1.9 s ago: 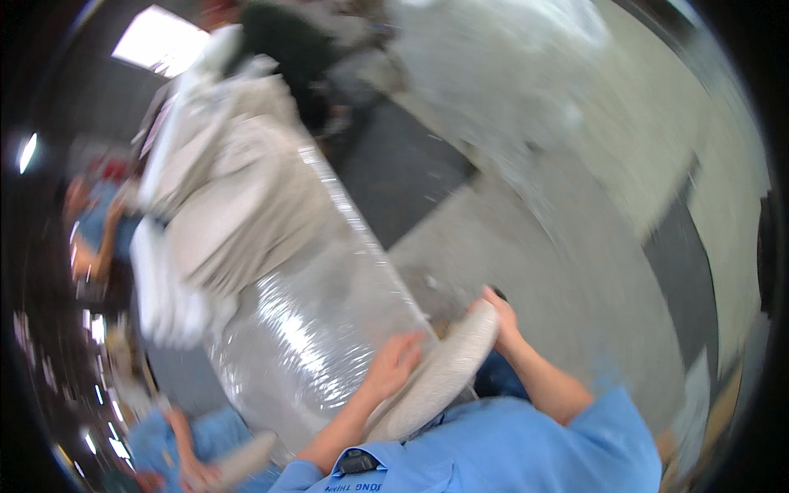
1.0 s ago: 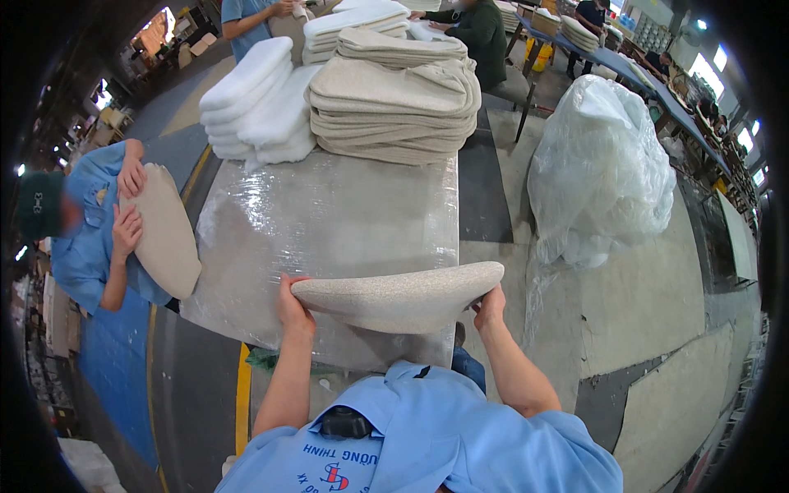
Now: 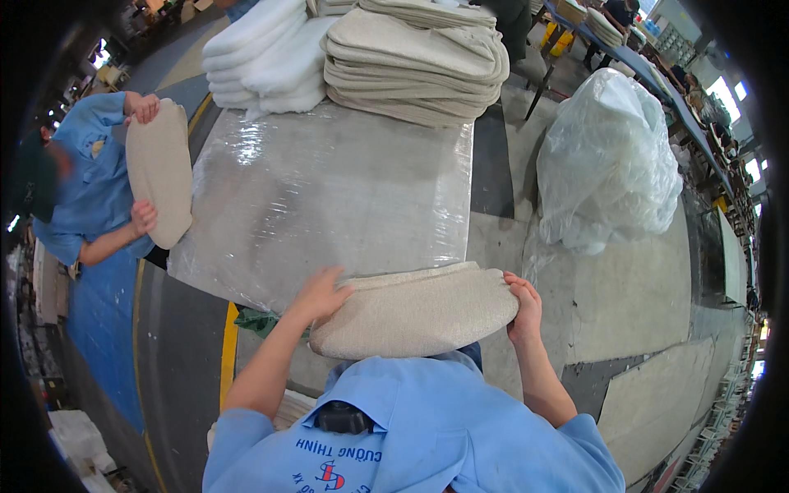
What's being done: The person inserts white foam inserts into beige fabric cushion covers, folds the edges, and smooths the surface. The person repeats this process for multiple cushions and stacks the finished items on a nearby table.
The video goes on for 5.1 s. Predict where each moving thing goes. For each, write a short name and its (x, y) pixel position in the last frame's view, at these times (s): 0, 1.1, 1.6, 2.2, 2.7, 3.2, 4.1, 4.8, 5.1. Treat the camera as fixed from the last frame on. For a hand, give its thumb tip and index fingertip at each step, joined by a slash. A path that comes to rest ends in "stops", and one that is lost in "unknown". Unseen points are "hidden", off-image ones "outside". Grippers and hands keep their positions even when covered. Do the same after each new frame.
beige fabric-covered cushion: (414, 313) (412, 303) (416, 308) (408, 310) (407, 309) (408, 310) (424, 207) (411, 326) (409, 324)
left hand: (352, 287)/(344, 273) (388, 261)/(379, 258) (398, 263)/(386, 270) (382, 277)/(372, 282) (369, 268)/(360, 263) (338, 299)/(339, 312) (403, 178)/(429, 191) (405, 289)/(394, 286) (407, 283)/(401, 278)
right hand: (515, 286)/(508, 278) (398, 271)/(398, 262) (404, 266)/(407, 267) (430, 271)/(435, 270) (432, 259)/(436, 250) (469, 275)/(481, 270) (418, 267)/(404, 272) (493, 291)/(481, 288) (455, 298)/(460, 294)

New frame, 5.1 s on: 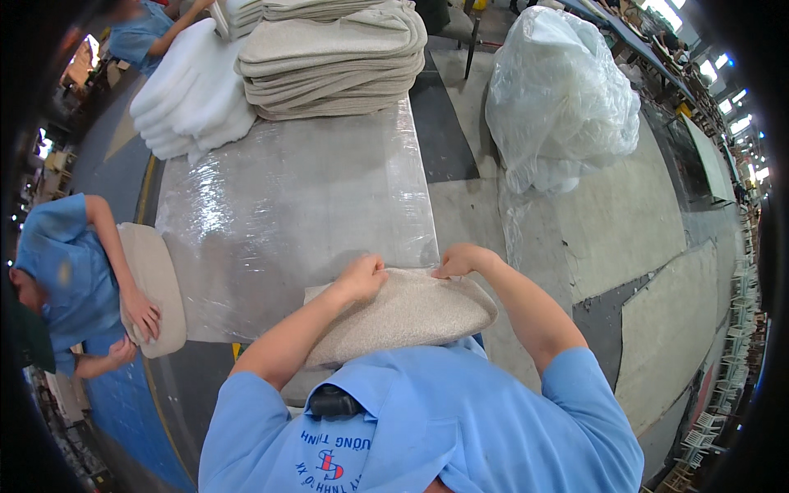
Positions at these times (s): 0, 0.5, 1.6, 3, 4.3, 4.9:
beige fabric-covered cushion: (401, 314) (399, 310) (396, 316) (384, 315) (384, 313) (387, 303)
left hand: (386, 275)/(379, 273) (374, 277)/(364, 279) (379, 263)/(367, 271) (338, 285)/(328, 297) (373, 307)/(373, 288) (303, 332)/(305, 325)
right hand: (438, 276)/(443, 271) (427, 275)/(432, 268) (415, 254)/(418, 262) (422, 259)/(429, 265) (398, 311)/(388, 292) (481, 293)/(469, 281)

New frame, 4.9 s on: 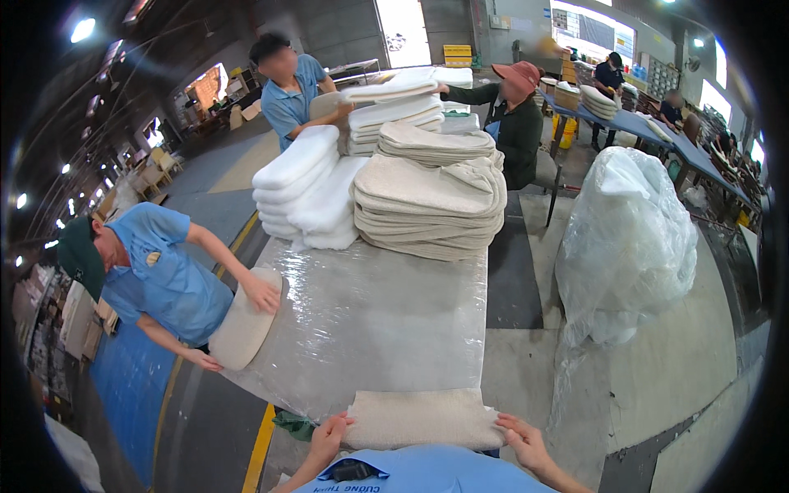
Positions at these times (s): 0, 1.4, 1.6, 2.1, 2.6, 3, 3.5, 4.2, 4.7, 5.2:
beige fabric-covered cushion: (422, 422) (425, 435) (417, 421) (426, 411) (431, 384) (438, 369) (421, 369) (431, 377) (431, 379) (424, 372)
left hand: (343, 421)/(347, 417) (342, 407)/(345, 423) (334, 394)/(343, 410) (330, 386)/(339, 388) (342, 418)/(343, 406) (419, 416)/(400, 386) (399, 407)/(388, 385) (459, 420)/(428, 393) (402, 341)/(409, 328) (400, 351)/(402, 337)
right hand: (502, 431)/(496, 420) (493, 401)/(494, 414) (519, 378)/(510, 385) (532, 396)/(503, 395) (539, 320)/(506, 321) (487, 309)/(479, 307) (458, 360)/(456, 359) (444, 371)/(446, 369) (431, 332)/(428, 319) (431, 349)/(423, 339)

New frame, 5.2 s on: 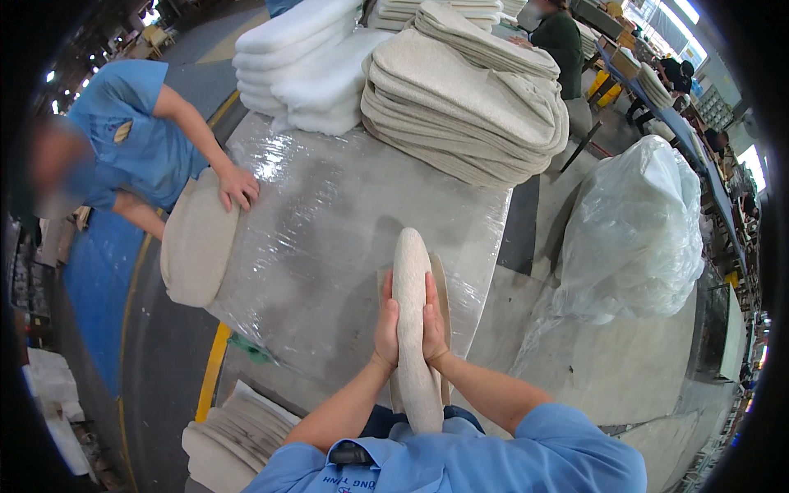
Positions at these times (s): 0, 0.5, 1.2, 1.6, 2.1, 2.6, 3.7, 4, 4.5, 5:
beige fabric-covered cushion: (413, 327) (414, 323) (408, 299) (407, 302) (397, 286) (397, 266) (412, 289) (411, 292) (433, 319) (495, 334)
left hand: (389, 300)/(393, 274) (379, 202)/(400, 199) (409, 191)/(422, 186) (364, 201)/(384, 191) (387, 188)/(414, 178) (407, 181)/(434, 179) (383, 204)/(405, 194) (396, 204)/(413, 194) (413, 255)/(410, 246) (481, 259)/(486, 202)
right hand: (427, 302)/(417, 280) (452, 189)/(432, 180) (419, 208)/(416, 180) (427, 179)/(418, 166) (405, 194)/(392, 175) (417, 208)/(431, 172) (454, 192)/(436, 179) (435, 222)/(430, 196) (448, 263)/(442, 250) (560, 295)/(526, 206)

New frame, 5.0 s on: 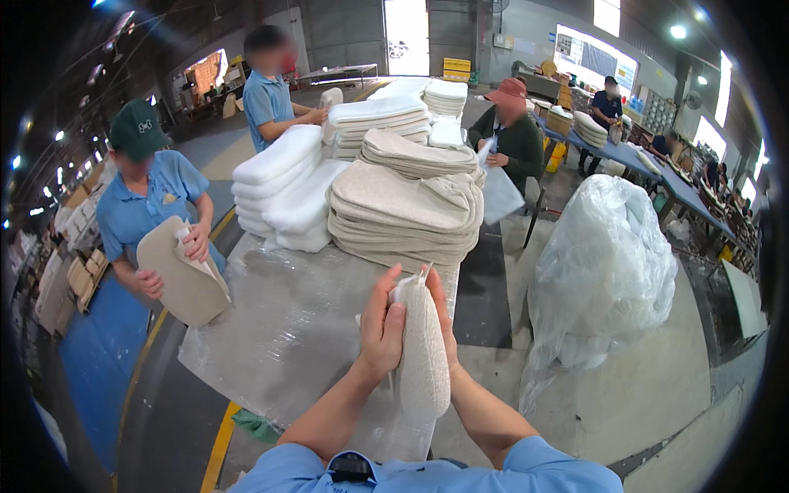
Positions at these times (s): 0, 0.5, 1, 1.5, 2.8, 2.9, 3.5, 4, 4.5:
beige fabric-covered cushion: (419, 351) (415, 398) (466, 379) (417, 402) (424, 411) (423, 410) (431, 411) (431, 414) (438, 414)
white batting scrap: hidden hidden hidden hidden (500, 352) (544, 343) (478, 383) (465, 380) (504, 376)
left hand: (394, 300)/(393, 268) (393, 341)/(408, 325) (431, 390)/(438, 351) (445, 403)/(427, 386) (448, 403)/(447, 365) (447, 403)/(447, 366) (453, 405)/(454, 365) (456, 405)/(455, 363) (458, 411)/(458, 369)
right hand: (448, 309)/(431, 267) (421, 339)/(444, 282) (490, 410)/(506, 367) (480, 347)/(476, 339) (515, 348)/(514, 346) (541, 339)/(540, 334) (492, 375)/(491, 378) (467, 374)/(473, 371) (510, 369)/(513, 370)

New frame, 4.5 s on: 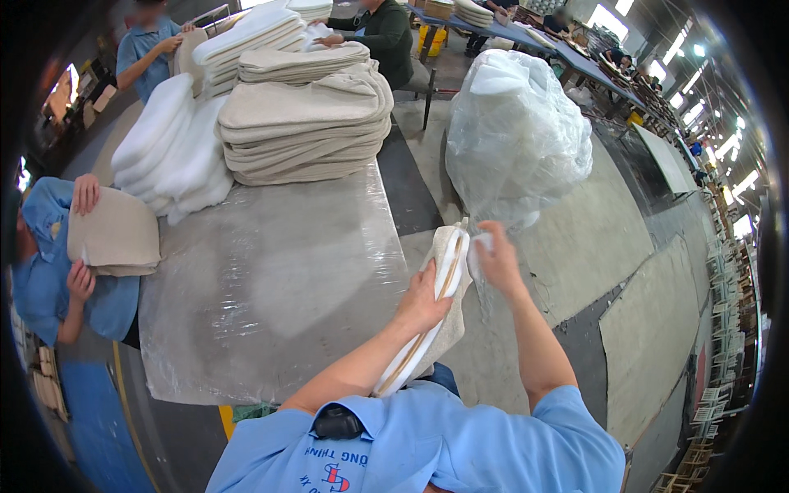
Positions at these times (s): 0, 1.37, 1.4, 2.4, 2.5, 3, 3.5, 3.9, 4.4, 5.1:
beige fabric-covered cushion: (432, 311) (392, 290) (395, 288) (412, 268) (420, 263) (449, 270) (432, 286) (418, 301) (377, 290) (386, 287)
white batting scrap: (481, 249) (422, 284) (425, 284) (396, 288) (396, 289) (270, 410) hidden hidden hidden hidden
left hand: (450, 300)/(431, 257) (406, 266)/(390, 242) (403, 275)/(389, 251) (402, 309)/(399, 284) (398, 308)/(395, 283) (269, 412)/(265, 409) (262, 405)/(266, 397) (258, 379)/(256, 367) (375, 307)/(371, 299) (356, 204)/(354, 205)
right hand: (484, 240)/(486, 240) (414, 283)/(416, 286) (422, 277)/(421, 283) (393, 249)/(406, 199) (404, 245)/(413, 197) (444, 236)/(446, 207) (442, 255)/(451, 227) (412, 266)/(441, 234) (386, 188)/(383, 181) (367, 192)/(365, 196)

